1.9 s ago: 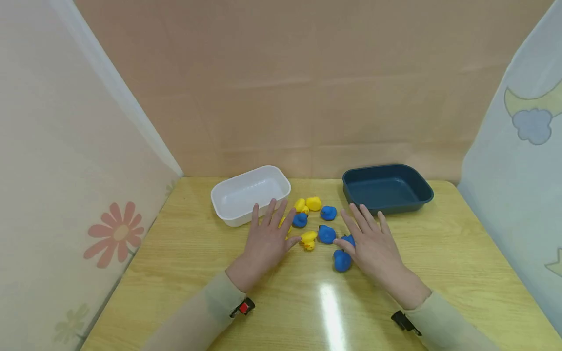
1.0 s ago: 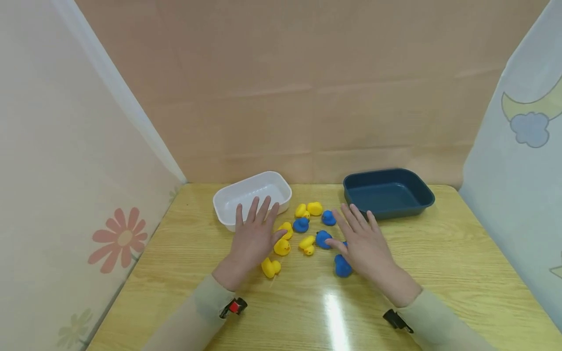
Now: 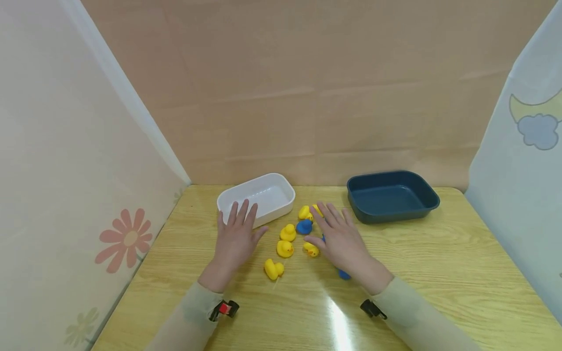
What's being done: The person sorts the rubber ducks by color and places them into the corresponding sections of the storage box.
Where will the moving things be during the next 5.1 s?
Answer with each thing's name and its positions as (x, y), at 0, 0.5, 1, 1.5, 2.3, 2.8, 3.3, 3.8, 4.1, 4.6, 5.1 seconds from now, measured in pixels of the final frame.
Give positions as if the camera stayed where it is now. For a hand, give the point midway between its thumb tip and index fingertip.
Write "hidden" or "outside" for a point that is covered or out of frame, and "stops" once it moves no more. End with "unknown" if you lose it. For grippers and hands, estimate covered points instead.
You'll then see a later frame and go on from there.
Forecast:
left hand: (264, 218) (250, 213) (234, 207) (225, 207) (223, 199) (224, 195) (224, 201) (226, 197) stops
right hand: (313, 226) (301, 229) (290, 240) (286, 247) (285, 256) (280, 268) (277, 272) stops

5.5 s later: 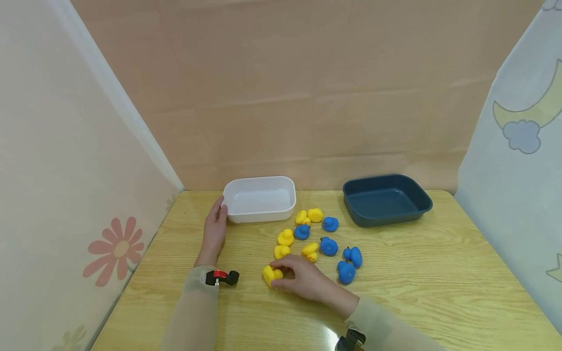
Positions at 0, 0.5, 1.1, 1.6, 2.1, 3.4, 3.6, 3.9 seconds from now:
yellow rubber duck: (271, 276) (272, 276) (274, 271) (284, 241) (291, 216) (288, 194) stops
right hand: (273, 278) (273, 277) (275, 271) (287, 242) (294, 216) (289, 195) stops

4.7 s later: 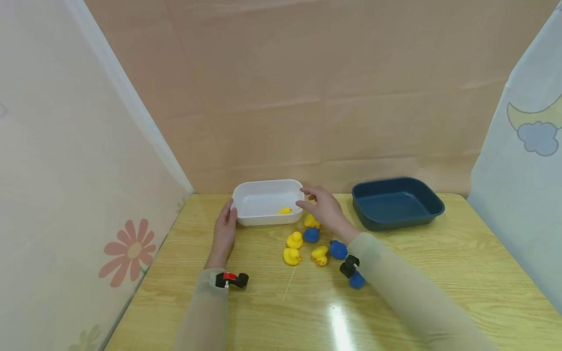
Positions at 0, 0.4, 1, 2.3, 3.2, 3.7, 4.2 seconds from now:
yellow rubber duck: hidden (324, 218) (324, 218) (324, 218) (324, 218) (325, 214) (322, 206)
right hand: (303, 197) (311, 198) (324, 203) (330, 215) (330, 215) (330, 212) (328, 204)

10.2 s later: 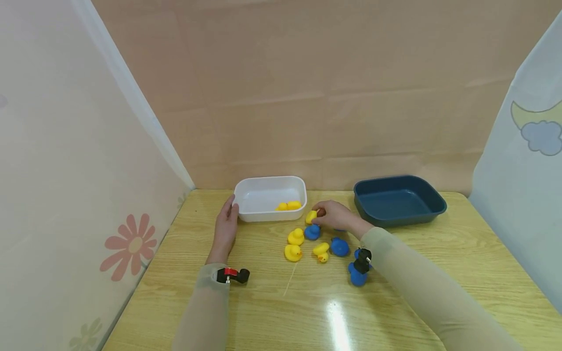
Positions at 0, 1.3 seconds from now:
yellow rubber duck: (313, 216) (309, 196)
right hand: (317, 218) (314, 198)

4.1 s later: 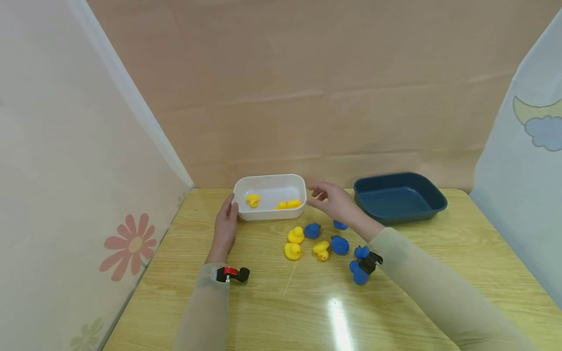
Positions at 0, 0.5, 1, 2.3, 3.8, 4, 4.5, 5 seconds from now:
yellow rubber duck: (321, 250) (321, 250) (321, 250) (321, 250) (321, 243) (319, 236) (318, 217) (313, 199)

